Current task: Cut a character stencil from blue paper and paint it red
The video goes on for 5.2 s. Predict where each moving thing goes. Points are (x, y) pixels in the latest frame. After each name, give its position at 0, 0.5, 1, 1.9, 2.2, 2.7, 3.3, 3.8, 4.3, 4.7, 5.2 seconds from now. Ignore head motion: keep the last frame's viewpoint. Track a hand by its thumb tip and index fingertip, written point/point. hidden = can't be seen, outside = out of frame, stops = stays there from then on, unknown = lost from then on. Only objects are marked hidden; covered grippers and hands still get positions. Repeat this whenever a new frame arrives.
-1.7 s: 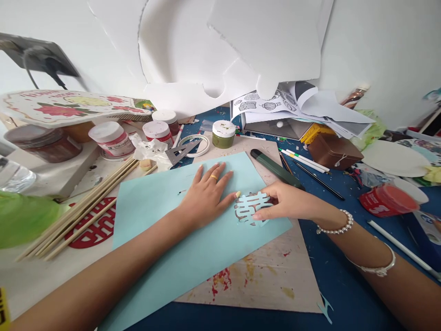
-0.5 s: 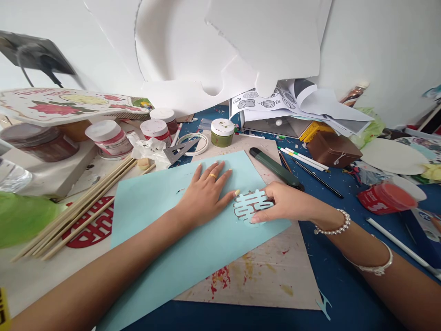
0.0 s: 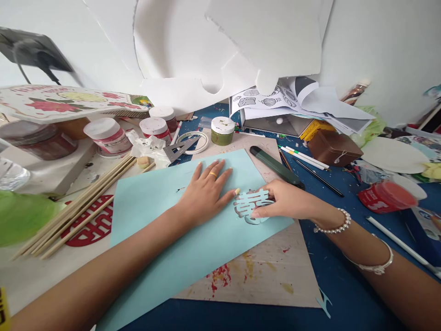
blue paper character cutout: (252, 205) (253, 204) (254, 200) (253, 194) (254, 190) (247, 190) (241, 200) (243, 203) (252, 195) (253, 195) (250, 198)
right hand: (255, 216)/(268, 211) (256, 221)/(268, 215) (253, 213)/(253, 209) (253, 198)/(248, 195) (254, 197)/(243, 189) (258, 202)/(264, 203) (258, 220)/(257, 215) (259, 217)/(259, 214) (258, 215)/(250, 206) (257, 217)/(248, 207) (255, 217)/(249, 211)

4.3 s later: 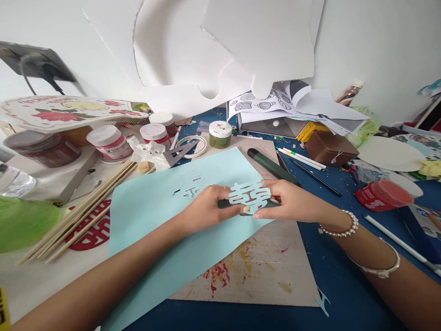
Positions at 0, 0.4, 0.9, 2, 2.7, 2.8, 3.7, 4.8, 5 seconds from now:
left hand: (245, 209)/(246, 212) (247, 209)/(245, 212) (249, 203)/(248, 205) (254, 204)/(248, 206) (254, 206)/(253, 205) (254, 206)/(252, 205) (254, 210)/(254, 209) (255, 207)/(253, 204) (254, 203)/(253, 198)

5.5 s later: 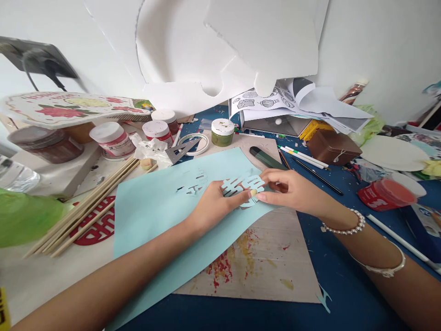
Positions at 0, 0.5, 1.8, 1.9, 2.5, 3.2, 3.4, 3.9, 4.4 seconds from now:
blue paper character cutout: (243, 189) (244, 188) (249, 185) (249, 187) (251, 188) (252, 191) (252, 193) (252, 190) (252, 188)
left hand: (255, 192)/(248, 201) (258, 201)/(252, 194) (255, 198)/(251, 188) (256, 198)/(251, 190) (255, 201)/(253, 192) (255, 204)/(253, 194) (256, 206)/(253, 195) (256, 204)/(254, 194) (255, 206)/(255, 188)
right hand: (257, 196)/(259, 195) (257, 195)/(261, 197) (260, 195)/(262, 197) (261, 197)/(263, 198) (262, 197)/(267, 200) (262, 202)/(264, 204) (263, 203)/(264, 205) (263, 204)/(260, 204) (262, 200)/(261, 201)

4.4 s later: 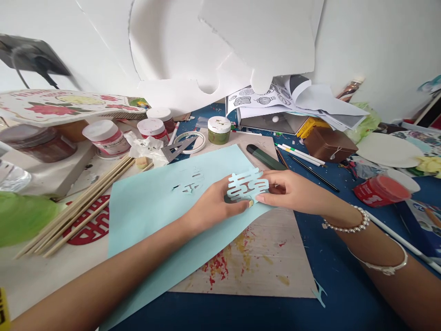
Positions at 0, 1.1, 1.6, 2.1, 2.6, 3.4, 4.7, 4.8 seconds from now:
blue paper character cutout: (248, 186) (248, 191) (249, 194) stops
left hand: (251, 203)/(251, 185) (252, 205)/(251, 194) stops
right hand: (258, 198)/(257, 198) (258, 202)/(266, 203) (258, 206)/(262, 208) (258, 206)/(260, 207) (257, 208)/(268, 207) (256, 209)/(263, 207) (258, 207)/(262, 205) (258, 205)/(260, 203)

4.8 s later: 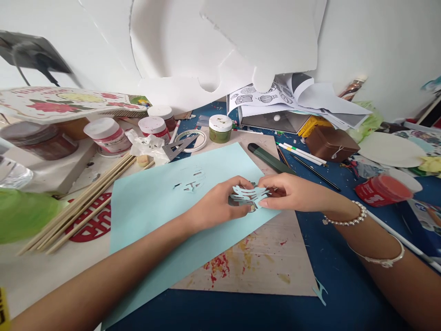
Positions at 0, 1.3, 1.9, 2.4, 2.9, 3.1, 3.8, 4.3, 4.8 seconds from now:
light blue paper sheet: (181, 220) (180, 219) (180, 220) (183, 218) (183, 218) (183, 218) (183, 209) (186, 206) (193, 216)
blue paper character cutout: (250, 195) (249, 192) (252, 184) (250, 174) (264, 153) (271, 160) (264, 167) (264, 161) (266, 159)
left hand: (253, 207)/(254, 192) (253, 203)/(250, 194) (252, 201)/(251, 194) (248, 183)/(252, 186) (240, 173)/(236, 188) (205, 144)/(201, 171) (133, 190)/(113, 170) (148, 179)/(136, 161) (229, 224)/(224, 186)
right hand: (259, 204)/(261, 202) (258, 193)/(265, 197) (259, 184)/(257, 189) (259, 182)/(257, 186) (277, 154)/(279, 165) (281, 155)/(283, 164) (268, 165)/(266, 171) (277, 159)/(276, 168) (278, 157)/(274, 165)

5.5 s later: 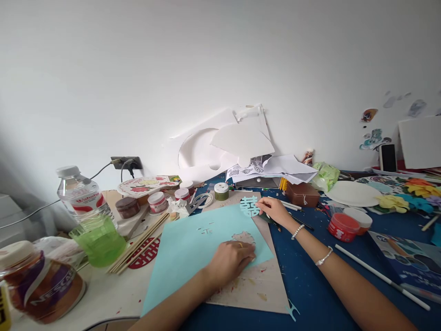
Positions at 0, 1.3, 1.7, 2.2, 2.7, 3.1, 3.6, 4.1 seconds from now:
light blue paper sheet: (201, 255) (208, 264) (215, 261) (226, 246) (227, 253) (231, 251) (231, 246) (226, 245)
blue paper character cutout: (249, 206) (249, 206) (255, 198) (242, 214) (227, 229) (225, 231) (226, 241) hidden
left hand: (257, 257)/(260, 262) (197, 224)/(197, 218) (203, 220)/(205, 216) (227, 207)/(228, 208) (229, 221)/(221, 231) (227, 223)/(223, 231) (227, 226)/(223, 232) (224, 283)/(233, 241)
right hand: (257, 203)/(259, 212) (256, 205)/(258, 212) (258, 199)/(259, 207) (248, 209)/(251, 217) (258, 214)/(260, 210) (268, 216)/(264, 208) (264, 216)/(269, 212) (264, 210)/(266, 211)

